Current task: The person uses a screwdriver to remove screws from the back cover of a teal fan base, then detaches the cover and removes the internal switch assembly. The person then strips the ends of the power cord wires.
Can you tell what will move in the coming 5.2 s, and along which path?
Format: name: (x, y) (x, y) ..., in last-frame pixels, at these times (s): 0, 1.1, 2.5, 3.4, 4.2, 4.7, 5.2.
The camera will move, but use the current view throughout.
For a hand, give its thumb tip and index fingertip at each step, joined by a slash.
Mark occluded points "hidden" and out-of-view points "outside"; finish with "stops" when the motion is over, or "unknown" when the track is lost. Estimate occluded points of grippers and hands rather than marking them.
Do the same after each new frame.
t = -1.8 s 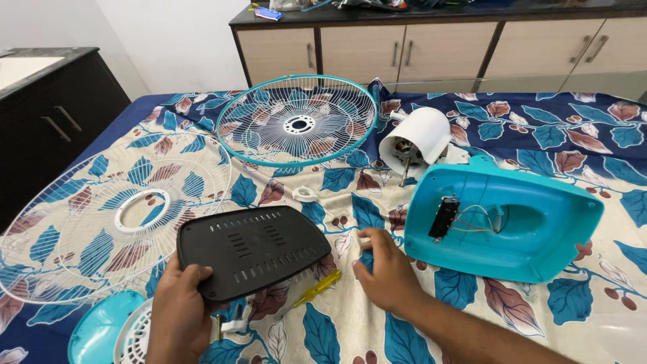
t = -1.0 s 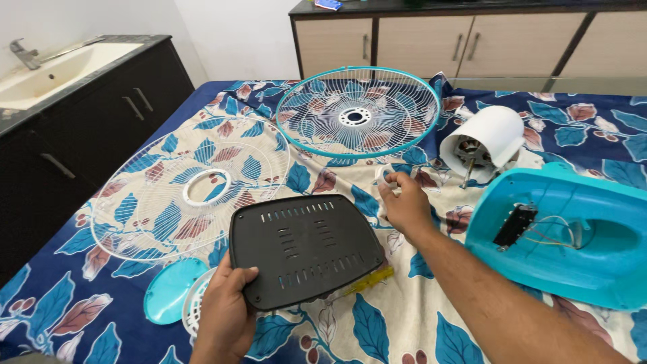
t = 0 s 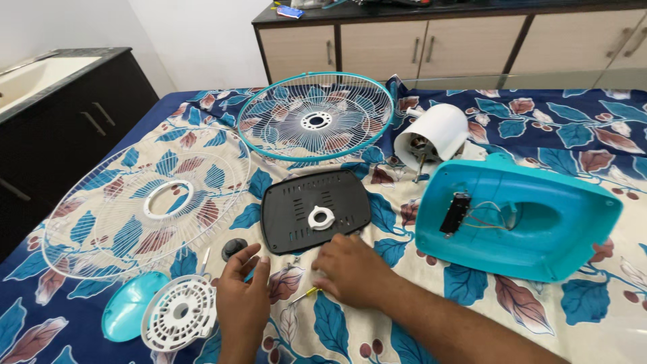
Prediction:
yellow screwdriver: (311, 291) (437, 284) (436, 285) (435, 286) (440, 285) (443, 288) (449, 289)
teal fan base: (516, 220) (516, 220) (516, 220) (515, 225) (530, 227) stops
left hand: (265, 259)/(259, 248) (446, 302)/(432, 267) (406, 245)/(400, 230) (424, 246)/(419, 226) (448, 334)/(412, 219) (442, 348)/(413, 222) (446, 333)/(412, 220)
right hand: (318, 284)/(318, 269) (439, 280)/(427, 276) (447, 272)/(427, 264) (439, 269)/(432, 272) (443, 265)/(429, 270) (445, 284)/(438, 288) (457, 282)/(433, 282)

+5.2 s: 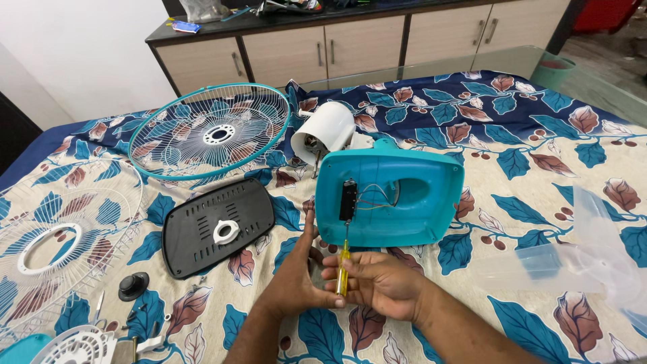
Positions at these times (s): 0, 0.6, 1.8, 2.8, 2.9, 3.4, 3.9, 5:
yellow screwdriver: (344, 267) (346, 268) (345, 260) (378, 259) (379, 258) (381, 257) (385, 271) (206, 304)
left hand: (341, 307)/(306, 212) (343, 301)/(307, 210) (347, 297)/(309, 209) (357, 223)/(349, 231) (358, 223)/(349, 228) (343, 224)/(352, 230) (322, 239)/(329, 241) (159, 314)/(154, 314)
right hand: (348, 259)/(330, 264) (352, 253)/(335, 263) (351, 247)/(339, 252) (382, 252)/(387, 248) (383, 253)/(387, 248) (380, 251)/(386, 245) (374, 265)/(379, 261) (188, 309)/(188, 298)

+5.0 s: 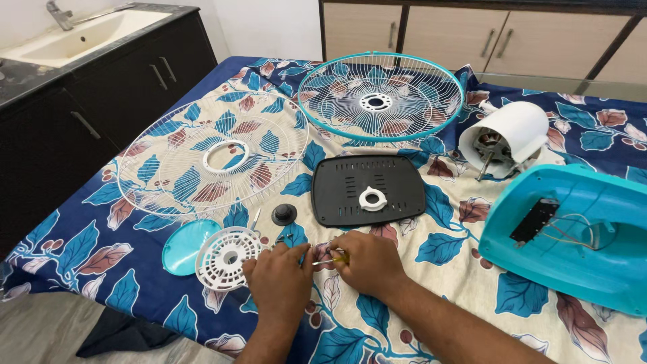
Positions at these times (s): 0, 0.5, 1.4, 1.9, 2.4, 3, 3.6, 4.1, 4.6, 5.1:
teal fan base: (576, 238) (576, 238) (576, 238) (564, 233) (557, 234) stops
black push-button switch assembly: (534, 221) (534, 221) (534, 221) (526, 223) (523, 253) (529, 289) (532, 293) (528, 288) (525, 292) (520, 289)
left hand: (312, 252)/(305, 249) (303, 247)/(300, 239) (456, 253)/(449, 242) (548, 254)/(524, 221) (547, 276)/(523, 258) (534, 298)/(498, 273) (530, 296)/(508, 283) (529, 290)/(536, 264) (532, 294)/(527, 285) (534, 292)/(507, 253)
right hand: (332, 258)/(333, 248) (336, 266)/(336, 248) (460, 287)/(465, 268) (540, 289)/(551, 282) (539, 290)/(549, 286) (564, 288)/(564, 254) (545, 294)/(555, 286) (550, 295)/(554, 290) (546, 295)/(552, 290) (565, 282)/(574, 297)

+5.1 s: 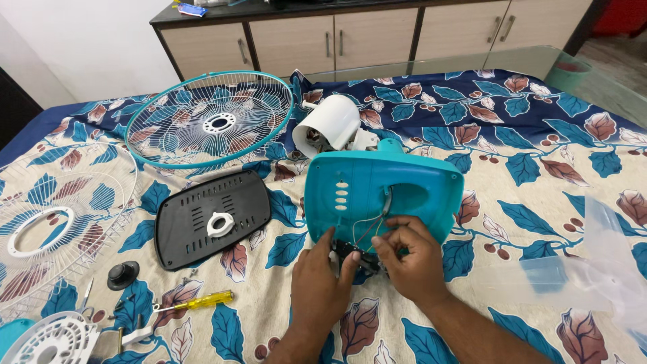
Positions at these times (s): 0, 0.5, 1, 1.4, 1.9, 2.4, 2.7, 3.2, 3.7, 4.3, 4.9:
black push-button switch assembly: (354, 257) (360, 264) (347, 265) (353, 268) (346, 265) (332, 274) (274, 305) (149, 314) (131, 283) (139, 286) (139, 286)
left hand: (357, 256)/(333, 230) (362, 267)/(346, 238) (349, 262)/(343, 243) (357, 267)/(353, 245) (345, 260)/(342, 245) (338, 274)/(340, 251) (263, 312)/(271, 294) (113, 355)/(118, 338) (114, 353)/(115, 335) (122, 343)/(117, 332) (289, 238)/(275, 222)
right hand: (377, 238)/(388, 247) (369, 243)/(365, 248) (377, 240)/(371, 243) (366, 249)/(361, 254) (379, 242)/(377, 249) (350, 274)/(354, 257) (288, 287)/(279, 279) (161, 324)/(159, 303) (147, 285)/(136, 268) (192, 292)/(192, 267) (331, 262)/(336, 245)

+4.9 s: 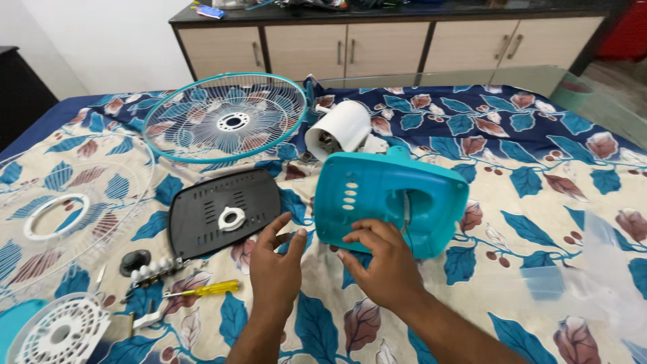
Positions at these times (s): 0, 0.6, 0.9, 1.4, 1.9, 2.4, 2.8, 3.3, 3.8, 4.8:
teal fan base: (390, 202) (397, 224) (405, 261) (350, 309) outside outside outside (417, 256) (506, 176) (509, 175)
left hand: (302, 234)/(289, 219) (335, 239)/(338, 220) (347, 278)/(349, 261) (282, 282)/(291, 286) outside outside outside (324, 301)/(300, 269) (323, 266)/(305, 229) (345, 302)/(351, 286)
right hand: (342, 259)/(348, 243) (454, 225)/(477, 212) (471, 250)/(484, 242) (417, 332)/(427, 300) outside outside outside (484, 289)/(496, 277) (518, 219)/(552, 216) (373, 210)/(377, 196)

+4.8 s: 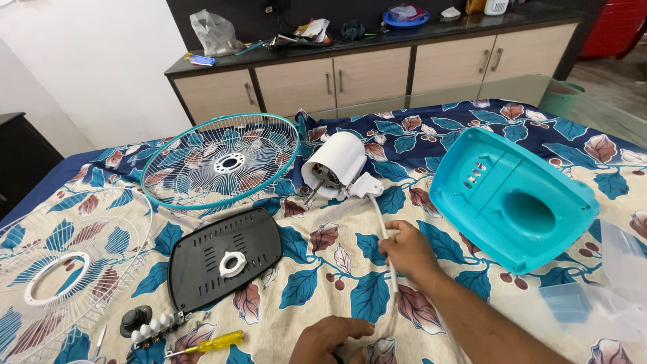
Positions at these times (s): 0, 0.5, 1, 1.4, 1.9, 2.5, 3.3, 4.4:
white power cord: (388, 253) (433, 228) (395, 242) (396, 235) (395, 236) (379, 245) (352, 249) (352, 249)
left hand: (360, 351)/(364, 331) (362, 336)/(359, 323) (330, 278)/(332, 270) (325, 204)/(317, 196) (306, 184)/(299, 185) (362, 274)/(356, 267) (296, 339)/(287, 334) outside
right hand: (380, 244)/(382, 228) (436, 215)/(419, 206) (395, 240)/(383, 233) (402, 240)/(386, 235) (404, 243)/(391, 246) (386, 247)/(374, 242) (372, 267)/(366, 260) (264, 332)/(257, 307)

